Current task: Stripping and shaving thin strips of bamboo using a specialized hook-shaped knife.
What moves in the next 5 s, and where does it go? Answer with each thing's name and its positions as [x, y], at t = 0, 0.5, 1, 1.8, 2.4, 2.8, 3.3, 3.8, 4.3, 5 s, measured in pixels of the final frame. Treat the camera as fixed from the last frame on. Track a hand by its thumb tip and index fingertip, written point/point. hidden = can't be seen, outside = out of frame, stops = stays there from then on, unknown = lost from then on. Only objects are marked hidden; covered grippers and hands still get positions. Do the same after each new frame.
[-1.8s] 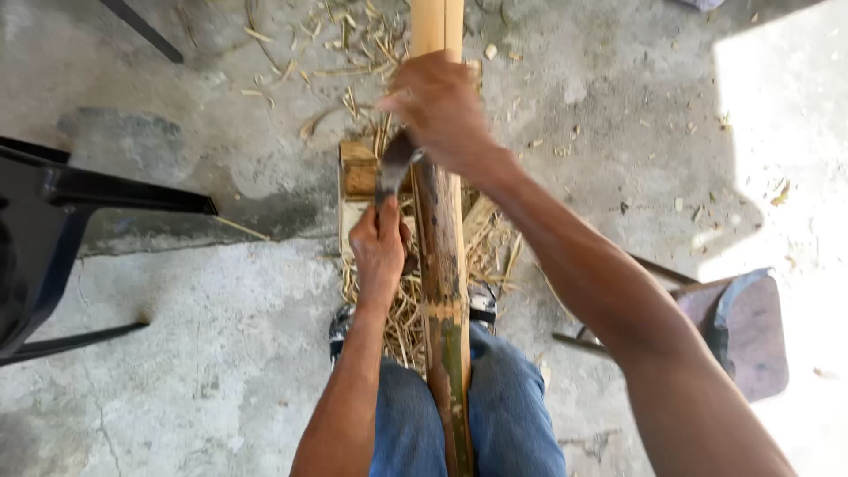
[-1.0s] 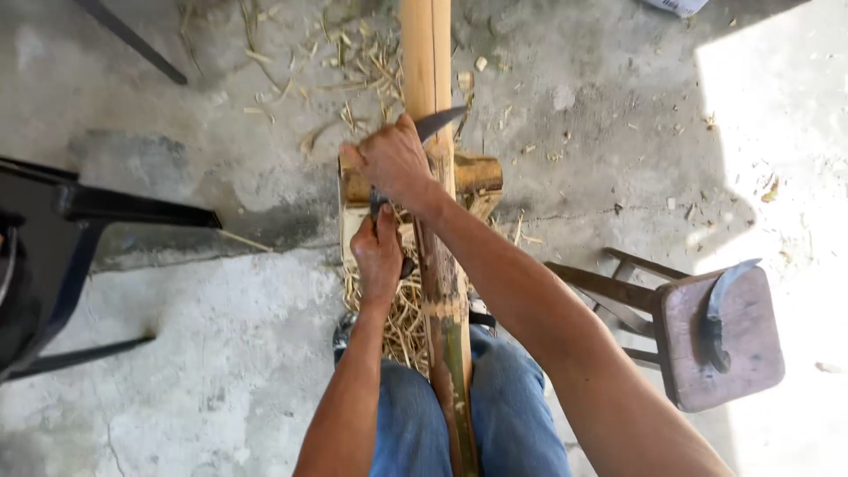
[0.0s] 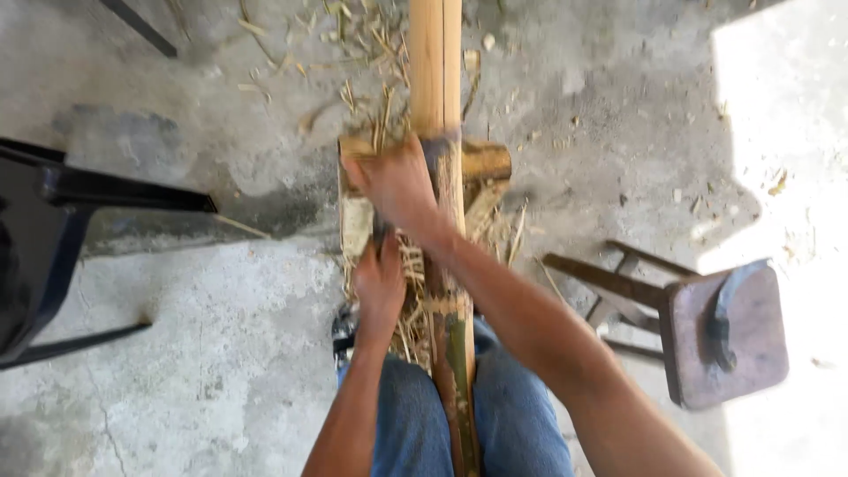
curved hook-shaped knife: [391, 183] [389, 140] [378, 222] [384, 215] [408, 179] [407, 153] [408, 200] [419, 231] [420, 165] [415, 146]
left hand: [393, 241]/[396, 240] [389, 193]/[400, 211] [375, 271]/[386, 282] [379, 270]/[386, 296] [399, 214]/[398, 234] [394, 186]/[387, 216] [391, 224]/[373, 245] [405, 250]/[384, 268] [410, 185]/[387, 207] [405, 160]/[379, 178]
right hand: [345, 166]/[373, 190] [334, 125]/[372, 151] [337, 209]/[367, 228] [329, 225]/[366, 238] [460, 143]/[467, 152] [463, 126]/[468, 141] [472, 177]/[470, 183] [477, 221]/[485, 230] [476, 157]/[475, 164] [469, 133]/[473, 144]

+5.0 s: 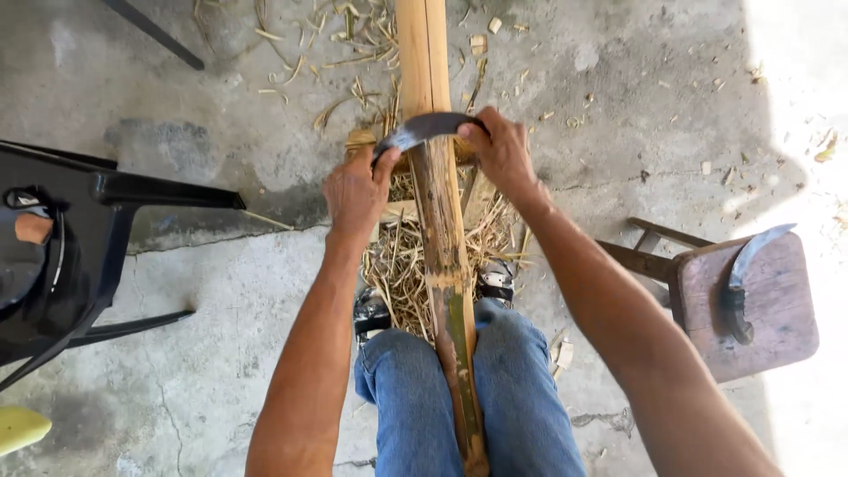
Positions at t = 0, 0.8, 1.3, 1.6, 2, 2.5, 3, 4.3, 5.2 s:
curved hook-shaped knife: [411, 133] [404, 129] [422, 232] [419, 206] [420, 123] [437, 246] [422, 129] [429, 209] [427, 237]
left hand: [397, 146]/[378, 165] [392, 148]/[373, 166] [405, 251]/[394, 270] [405, 220]/[391, 241] [410, 142]/[386, 162] [425, 257]/[401, 274] [408, 144]/[385, 164] [418, 230]/[395, 252] [417, 258]/[402, 276]
right hand: [464, 117]/[473, 128] [460, 124]/[475, 129] [477, 218]/[493, 231] [473, 202]/[483, 216] [464, 127]/[474, 133] [484, 240]/[496, 249] [468, 127]/[477, 137] [478, 202]/[484, 208] [478, 236]/[483, 245]

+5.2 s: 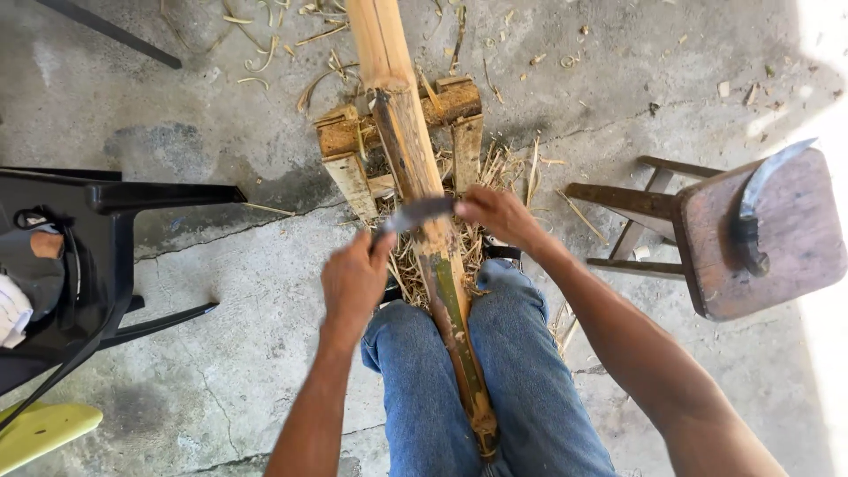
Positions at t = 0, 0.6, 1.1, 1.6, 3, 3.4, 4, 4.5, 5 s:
curved hook-shaped knife: [405, 216] [425, 245] [412, 169] [397, 145] [391, 129] [418, 225] [417, 216] [391, 117] [416, 243]
left hand: [393, 239]/[381, 258] [414, 260]/[397, 282] [399, 195]/[380, 219] [378, 160]/[367, 181] [376, 146]/[361, 174] [399, 239]/[386, 263] [400, 235]/[389, 256] [377, 134]/[371, 155] [400, 256]/[388, 270]
right hand: [460, 210]/[470, 218] [479, 232]/[492, 241] [460, 163]/[475, 172] [446, 138]/[463, 147] [435, 123]/[456, 120] [467, 212]/[486, 216] [469, 211]/[482, 219] [443, 96]/[468, 99] [469, 239]/[487, 249]

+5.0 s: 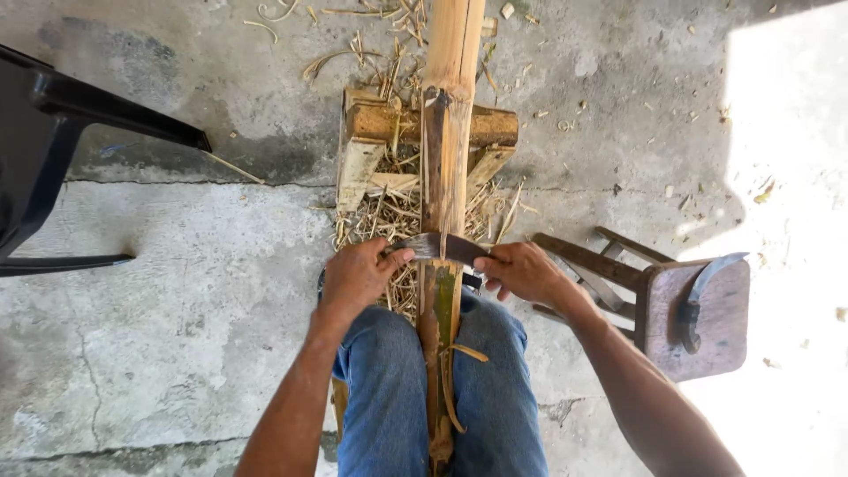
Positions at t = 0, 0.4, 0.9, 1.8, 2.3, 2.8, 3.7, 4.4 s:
curved hook-shaped knife: [427, 245] [431, 114] [428, 223] [433, 233] [403, 169] [411, 120] [385, 179] [397, 157]
left hand: [410, 255]/[387, 266] [416, 132]/[404, 147] [409, 233]/[394, 252] [409, 250]/[402, 272] [404, 212]/[413, 220] [405, 170]/[408, 190] [374, 242]/[380, 268] [392, 213]/[396, 235]
right hand: [482, 254]/[490, 267] [491, 110]/[505, 117] [487, 230]/[493, 244] [491, 237]/[493, 249] [376, 162]/[381, 154] [364, 107]/[396, 130] [333, 177]/[365, 192] [353, 145]/[383, 170]

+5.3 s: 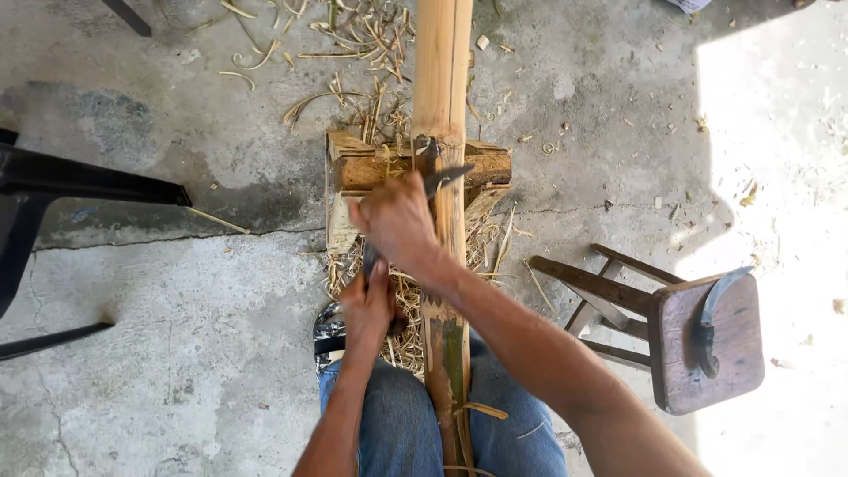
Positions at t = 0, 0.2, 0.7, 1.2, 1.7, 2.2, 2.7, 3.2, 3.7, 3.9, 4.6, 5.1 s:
curved hook-shaped knife: [388, 215] [380, 204] [391, 177] [374, 186] [397, 139] [384, 178] [401, 155] [372, 202] [386, 189] [393, 166] [387, 169] [384, 192]
left hand: [382, 263]/[391, 283] [376, 257]/[387, 279] [390, 228]/[397, 243] [367, 246]/[379, 269] [396, 196]/[402, 214] [376, 235]/[386, 246] [398, 211]/[400, 227] [362, 247]/[370, 266] [379, 240]/[383, 247] [386, 226]/[390, 249] [376, 238]/[377, 262] [373, 258]/[380, 272]
right hand: [347, 201]/[379, 226] [326, 194]/[368, 219] [347, 159]/[377, 184] [318, 174]/[365, 200] [354, 113]/[384, 144] [341, 151]/[369, 185] [365, 125]/[395, 157] [323, 180]/[359, 211] [353, 162]/[373, 187] [352, 142]/[381, 172] [342, 140]/[378, 172] [332, 167]/[369, 200]

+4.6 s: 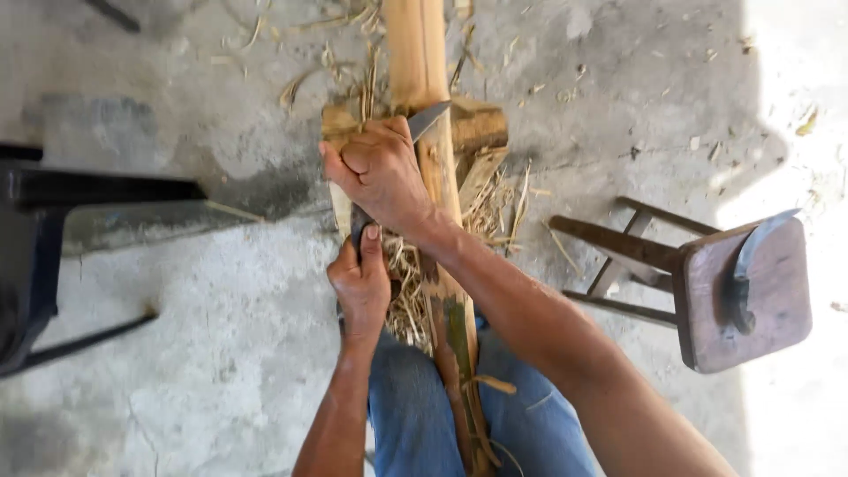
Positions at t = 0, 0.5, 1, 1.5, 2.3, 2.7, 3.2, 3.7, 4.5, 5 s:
curved hook-shaped knife: [375, 172] [375, 196] [390, 154] [389, 157] [390, 150] [389, 153] [377, 197] [377, 163] [385, 176] [379, 155]
left hand: [374, 241]/[379, 264] [373, 262]/[382, 274] [393, 216]/[391, 240] [389, 219]/[396, 226] [394, 215]/[393, 240] [390, 218]/[397, 233] [373, 263]/[381, 285] [380, 225]/[389, 241] [382, 242]/[390, 260] [377, 218]/[383, 241]
right hand: [321, 152]/[362, 179] [318, 178]/[360, 206] [347, 126]/[381, 154] [347, 133]/[378, 167] [352, 120]/[389, 153] [348, 123]/[380, 162] [327, 192]/[370, 213] [329, 130]/[366, 163] [344, 149]/[376, 182] [331, 132]/[367, 157]

